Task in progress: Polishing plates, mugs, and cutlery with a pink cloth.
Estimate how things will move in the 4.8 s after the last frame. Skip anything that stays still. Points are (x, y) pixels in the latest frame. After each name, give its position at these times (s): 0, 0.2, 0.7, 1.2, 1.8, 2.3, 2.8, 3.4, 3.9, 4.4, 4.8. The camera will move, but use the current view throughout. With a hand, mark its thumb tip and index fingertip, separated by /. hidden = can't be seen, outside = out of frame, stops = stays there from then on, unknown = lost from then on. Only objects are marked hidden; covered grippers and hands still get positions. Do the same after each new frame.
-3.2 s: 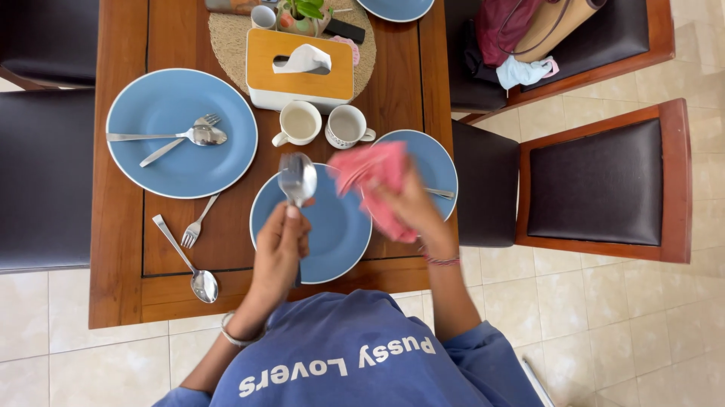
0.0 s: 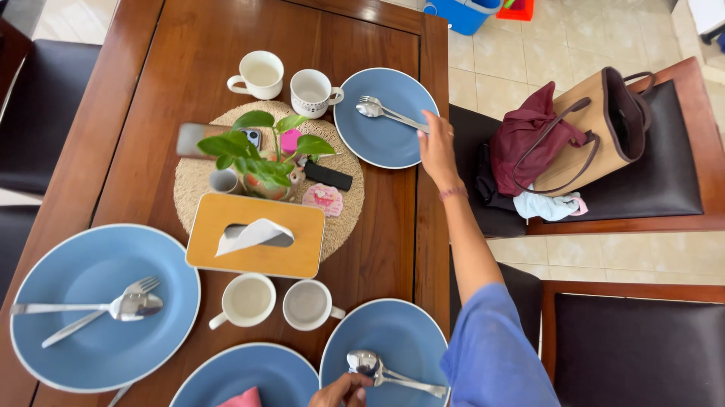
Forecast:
pink cloth: (241, 399) (241, 399) (237, 387) (248, 366) (254, 352) (152, 353) outside outside (120, 366) (323, 341) (323, 395)
large blue plate: (247, 382) (247, 382) (251, 380) (256, 357) (213, 366) (200, 376) (171, 388) (147, 378) (205, 397) (184, 369) (186, 392)
small spoon and fork pair: (391, 114) (365, 136) stops
left hand: (360, 385)/(365, 381) (362, 404)/(368, 388) outside/(142, 406) (167, 395)/(150, 389) outside outside outside outside outside outside outside
right hand: (417, 131)/(422, 111) (449, 182)/(480, 155) outside outside outside outside outside outside outside outside/(273, 405) outside

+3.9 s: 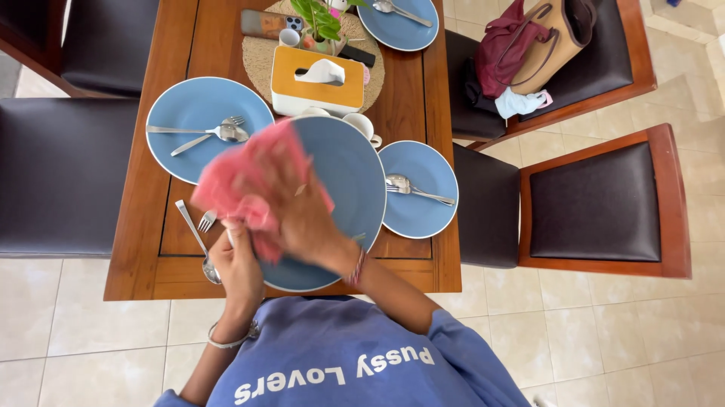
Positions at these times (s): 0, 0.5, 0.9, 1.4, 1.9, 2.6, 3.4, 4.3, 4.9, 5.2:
pink cloth: (252, 181) (381, 189) (397, 193) (326, 237) (379, 177) (292, 170) (298, 204) (335, 235) (343, 189) (338, 189)
large blue plate: (312, 203) (291, 192) (302, 189) (319, 184) (300, 186) (324, 184) (322, 198) (303, 212) (308, 225) (306, 233)
left hand: (232, 220)/(251, 244) (190, 223)/(224, 241) (175, 192)/(249, 194) (237, 171)/(279, 170) (224, 196)/(266, 183) (261, 204)/(293, 198) (251, 202)/(286, 192) (225, 193)/(263, 186) (193, 230)/(205, 230) (198, 235)/(200, 239)
right hand: (250, 224)/(239, 179) (377, 176)/(371, 180) (382, 210)/(387, 189) (330, 298)/(312, 235) (374, 173)/(381, 147) (291, 212)/(286, 179) (292, 254)/(277, 223) (332, 250)/(322, 225) (325, 199)/(328, 183) (313, 199)/(312, 186)

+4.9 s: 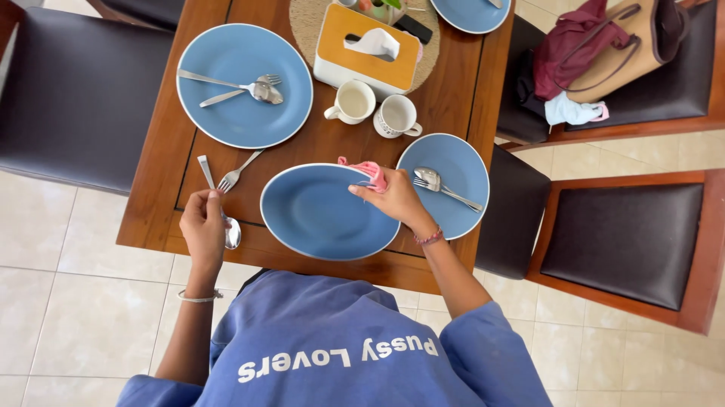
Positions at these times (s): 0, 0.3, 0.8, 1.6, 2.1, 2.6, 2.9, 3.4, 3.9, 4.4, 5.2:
pink cloth: (368, 175) (360, 173) (344, 159) (353, 161) (293, 198) (317, 200) (320, 217) (333, 191) (344, 211) (338, 260) (354, 197)
steel fork: (239, 171) (239, 171) (239, 171) (256, 169) (230, 207) (275, 189) (269, 222) (281, 180) (312, 214) (330, 194) (351, 221)
large steel spoon: (217, 203) (217, 203) (217, 203) (217, 203) (217, 203) (218, 196) (211, 201) (279, 185) (308, 221) (331, 191) (351, 221)
left hand: (212, 192)/(223, 194) (215, 197)/(217, 201) (247, 190)/(247, 192) (247, 180)/(241, 183) (239, 208)/(236, 204) (235, 212)/(220, 215) (221, 207)/(222, 210) (288, 205)/(291, 223) (304, 222)/(303, 250) (333, 218)/(349, 209) (343, 227)/(340, 232)
right hand: (353, 188)/(359, 172) (338, 183)/(340, 169) (330, 181)/(336, 159) (345, 166)/(357, 155) (264, 203)/(261, 193) (318, 200)/(317, 188) (317, 224)/(308, 206) (316, 188)/(293, 162) (325, 210)/(325, 188) (318, 242)/(315, 221) (347, 190)/(366, 173)

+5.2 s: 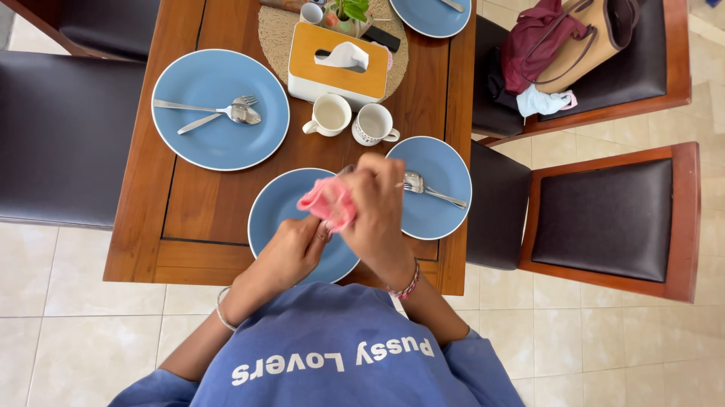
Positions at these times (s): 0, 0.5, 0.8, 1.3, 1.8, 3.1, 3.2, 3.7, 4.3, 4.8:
pink cloth: (330, 202) (370, 151) (417, 178) (370, 200) (344, 201) (342, 177) (352, 165) (349, 191) (384, 225) (381, 229)
steel fork: (325, 226) (336, 220) (322, 208) (309, 186) (327, 183) (329, 198) (329, 197) (330, 189) (305, 220) (302, 227)
large steel spoon: (327, 226) (341, 216) (326, 203) (319, 187) (337, 181) (332, 198) (334, 195) (329, 201) (303, 216) (301, 226)
left hand: (324, 234)/(322, 239) (340, 230)/(322, 247) (315, 204)/(336, 234) (319, 199)/(308, 209) (326, 208)/(317, 207) (331, 206)/(323, 208) (331, 207)/(321, 211) (331, 211)/(321, 214) (295, 235)/(303, 213) (292, 241)/(303, 218)
right hand: (322, 196)/(338, 178) (373, 130)/(385, 121) (440, 143)/(420, 142) (379, 192)/(383, 181) (349, 202)/(351, 185) (351, 172)/(360, 167) (361, 162)/(373, 160) (357, 163)/(360, 168) (394, 198)/(393, 205) (390, 204)/(388, 210)

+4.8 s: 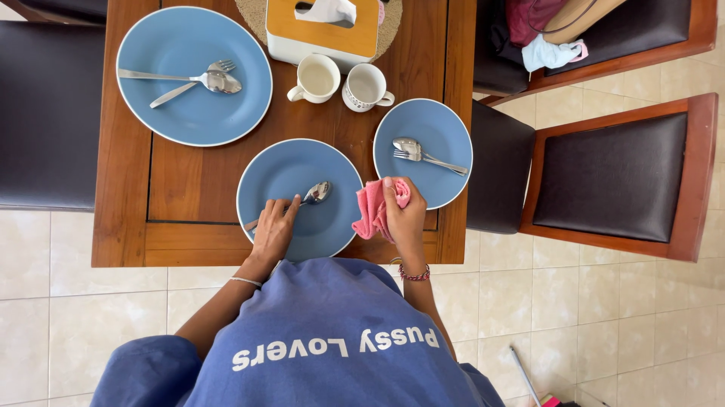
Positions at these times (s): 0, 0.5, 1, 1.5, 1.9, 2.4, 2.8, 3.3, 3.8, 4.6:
pink cloth: (378, 207) (375, 208) (377, 210) (362, 242) (350, 248) (343, 237) (292, 141) outside outside outside
large blue plate: (299, 201) (299, 201) (299, 201) (299, 201) (290, 206) (267, 193) (181, 45) outside outside outside
steel fork: (294, 206) (296, 206) outside stops
large steel spoon: (293, 205) (292, 208) outside stops
left hand: (287, 218)/(297, 194) (294, 213)/(300, 202) (291, 217)/(289, 200) (204, 203)/(219, 206) (216, 198)/(234, 203) (172, 206)/(207, 201) (100, 118)/(109, 49) outside outside outside
right hand: (387, 179)/(386, 185) (383, 180)/(383, 186) (385, 181)/(383, 187) (350, 218)/(354, 221) (341, 221)/(343, 217) (333, 209)/(334, 207) (290, 100)/(289, 94) outside outside outside

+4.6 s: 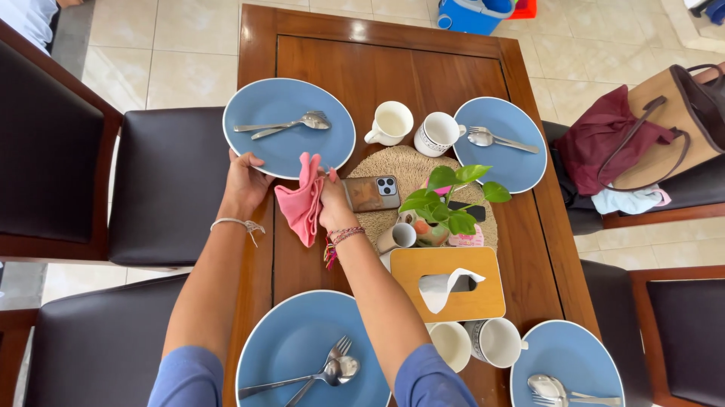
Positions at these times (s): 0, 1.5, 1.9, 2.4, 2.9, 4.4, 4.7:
pink cloth: (302, 201) outside outside outside outside outside outside
cream mug: (449, 346) (449, 346) (435, 375) outside outside outside outside
left hand: (261, 161)/(246, 136) (358, 393)/(357, 383) outside outside outside outside outside
right hand: (318, 168)/(317, 166) (434, 396)/(459, 353) outside/(443, 400) outside outside outside outside

